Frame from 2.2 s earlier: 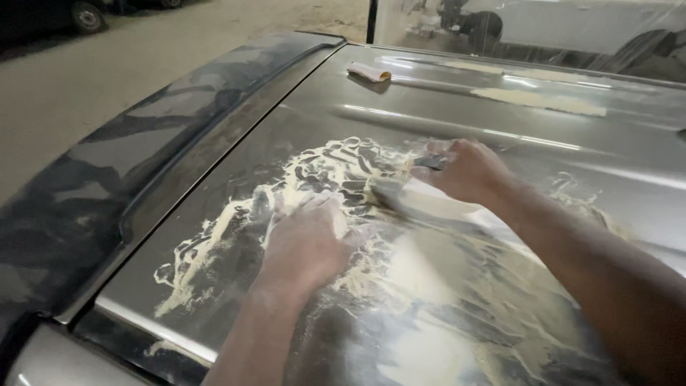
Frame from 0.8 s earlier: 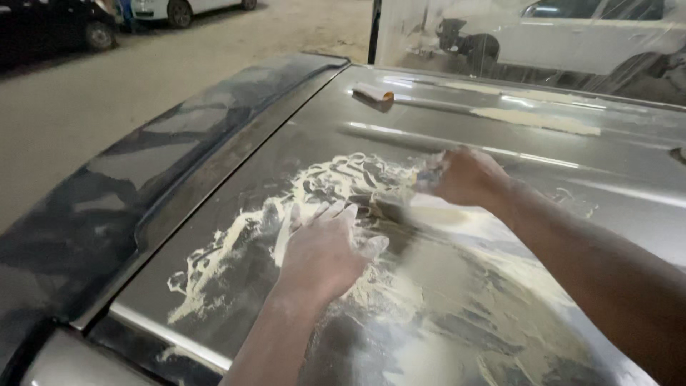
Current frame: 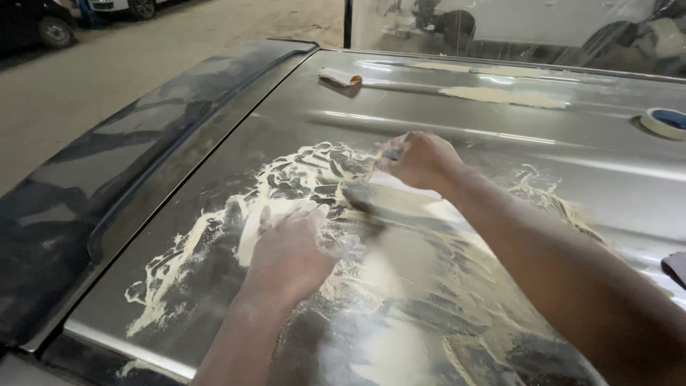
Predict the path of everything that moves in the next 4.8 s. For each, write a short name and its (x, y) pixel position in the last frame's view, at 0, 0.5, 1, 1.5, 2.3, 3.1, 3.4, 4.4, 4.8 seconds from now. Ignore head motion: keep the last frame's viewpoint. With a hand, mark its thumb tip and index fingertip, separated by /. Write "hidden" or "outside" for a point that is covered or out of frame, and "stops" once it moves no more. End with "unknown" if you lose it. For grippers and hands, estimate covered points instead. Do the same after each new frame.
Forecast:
right hand: (377, 165)/(391, 149) (378, 168)/(388, 154) (379, 170)/(393, 157) (380, 169)/(398, 156) (376, 166)/(388, 154) (384, 166)/(398, 154) (392, 165)/(397, 151) (390, 171)/(387, 158) (375, 165)/(393, 157)

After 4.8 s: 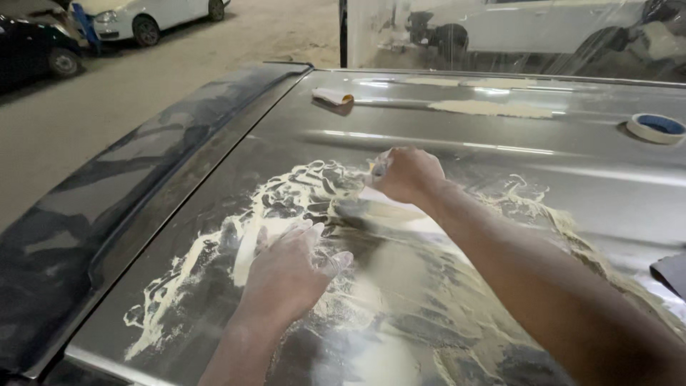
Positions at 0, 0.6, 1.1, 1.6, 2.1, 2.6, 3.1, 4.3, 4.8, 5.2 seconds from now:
sanding block wrapped in white sandpaper: (378, 175) (524, 204) (543, 208) (535, 208) (484, 219) (391, 218) (501, 234) (442, 214) (463, 213) (424, 209)
left hand: (348, 259)/(309, 227) (432, 251)/(388, 200) (471, 268)/(446, 243) (514, 305)/(466, 227) (381, 266)/(355, 209) (371, 273)/(341, 216) (369, 269)/(339, 216) (374, 270)/(341, 218) stops
right hand: (369, 180)/(387, 172) (504, 175)/(479, 176) (557, 163)/(513, 176) (549, 161)/(502, 181) (482, 245)/(482, 202) (393, 248)/(382, 229) (492, 267)/(490, 240) (429, 239)/(421, 217) (454, 241)/(451, 218) (412, 236)/(406, 216)

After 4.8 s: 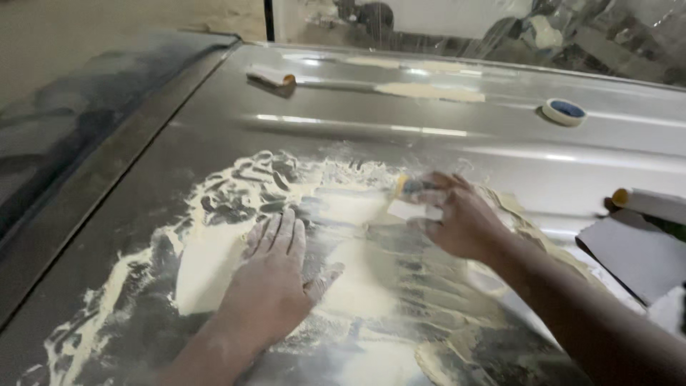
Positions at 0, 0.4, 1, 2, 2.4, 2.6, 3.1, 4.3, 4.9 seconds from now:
sanding block wrapped in white sandpaper: (416, 198) (380, 198) (379, 255) (451, 210) (442, 211) (436, 210) (343, 230) (307, 219) (286, 193)
left hand: (333, 271)/(298, 215) (337, 270)/(300, 212) (332, 255)/(289, 201) (351, 235)/(296, 193) (430, 257)/(373, 208) (422, 240)/(380, 216) (363, 252)/(321, 205) (315, 228)/(302, 211) (296, 214)/(298, 195)
right hand: (409, 227)/(405, 204) (370, 226)/(362, 206) (382, 294)/(368, 260) (460, 191)/(451, 182) (449, 193)/(445, 183) (443, 201)/(440, 187) (405, 243)/(392, 198) (444, 193)/(431, 167) (441, 191)/(430, 165)

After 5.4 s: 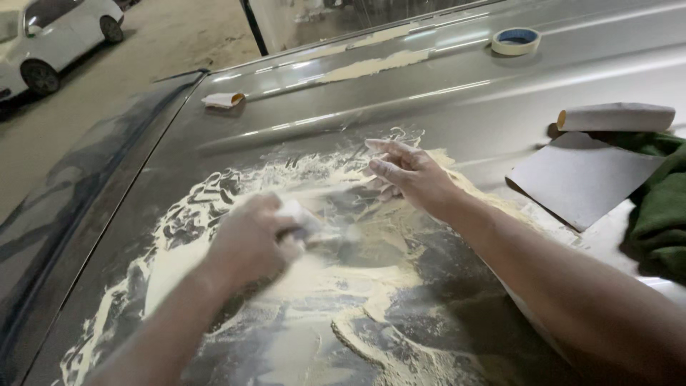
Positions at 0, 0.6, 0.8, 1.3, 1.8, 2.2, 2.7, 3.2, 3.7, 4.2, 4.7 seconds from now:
sanding block wrapped in white sandpaper: (293, 222) (291, 193) (316, 206) (255, 200) (274, 229) (255, 223) (269, 203) (243, 208) (184, 226) (170, 232) (220, 217)
left hand: (276, 235)/(291, 223) (302, 214)/(305, 202) (310, 219)/(318, 210) (279, 213)/(273, 196) (275, 233)/(270, 217) (267, 242)/(262, 216) (286, 206)/(266, 195) (237, 207)/(230, 186) (177, 219)/(170, 203) (161, 223)/(152, 203) (215, 214)/(208, 202)
right hand: (378, 167)/(372, 145) (382, 162)/(373, 143) (383, 164)/(375, 145) (387, 164)/(379, 143) (386, 163)/(381, 143) (381, 162)/(375, 144) (377, 167)/(372, 147) (369, 242)/(389, 243) (246, 287)/(261, 215) (307, 259)/(319, 219) (265, 286)/(284, 248)

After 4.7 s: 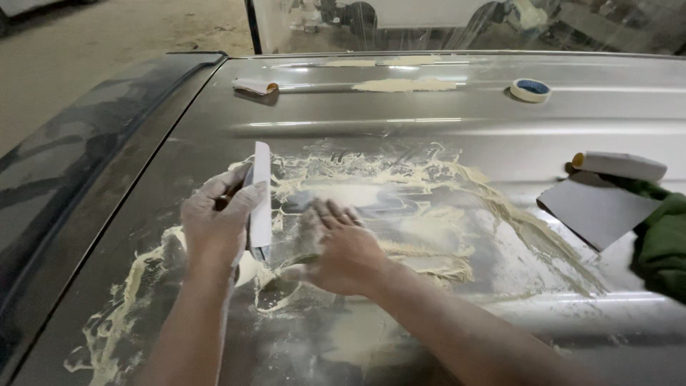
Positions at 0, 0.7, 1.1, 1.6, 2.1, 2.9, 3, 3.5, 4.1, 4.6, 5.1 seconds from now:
sanding block wrapped in white sandpaper: (259, 198) (296, 198) (318, 197) (328, 183) (339, 197) (327, 169) (311, 180) (355, 190) (344, 192) (310, 187) (281, 186)
left hand: (258, 195)/(247, 182) (299, 226)/(298, 189) (322, 223)/(316, 164) (325, 209)/(317, 166) (333, 217)/(326, 175) (329, 183)/(317, 164) (321, 187)/(316, 179) (355, 181)/(356, 185) (362, 196)/(350, 193) (330, 191)/(328, 187) (293, 191)/(289, 183)
right hand: (293, 274)/(309, 240) (401, 251)/(413, 219) (401, 241)/(411, 205) (397, 233)/(404, 200) (393, 230)/(400, 201) (400, 221)/(403, 199) (400, 221)/(401, 199) (393, 213)/(394, 197) (390, 206)/(387, 197) (430, 175)/(440, 164) (435, 179)/(440, 170)

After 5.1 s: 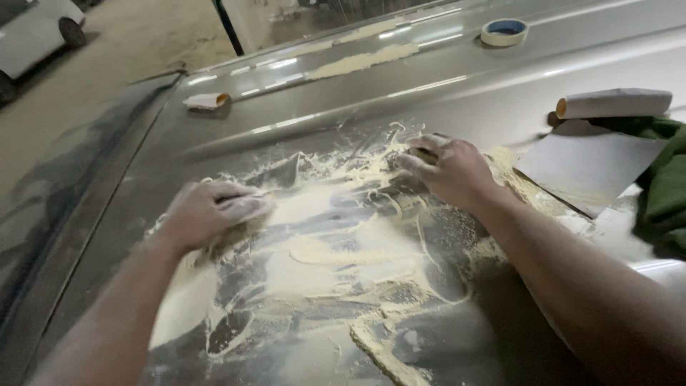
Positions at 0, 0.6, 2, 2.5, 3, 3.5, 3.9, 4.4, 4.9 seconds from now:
sanding block wrapped in white sandpaper: (244, 203) (251, 198) (332, 189) (267, 201) (217, 211) (224, 208) (329, 184) (323, 193) (258, 205)
left hand: (255, 206)/(255, 197) (261, 203)/(260, 195) (328, 194)/(326, 186) (287, 206)/(285, 197) (230, 209)/(225, 203) (232, 208)/(232, 204) (333, 197)/(331, 187) (331, 200)/(326, 189) (278, 210)/(270, 202)
right hand: (404, 162)/(413, 149) (401, 165)/(411, 156) (398, 163)/(405, 151) (400, 160)/(410, 151) (403, 161)/(408, 160) (406, 167)/(414, 161) (391, 168)/(401, 149) (384, 172)/(392, 159) (389, 168)/(398, 163)

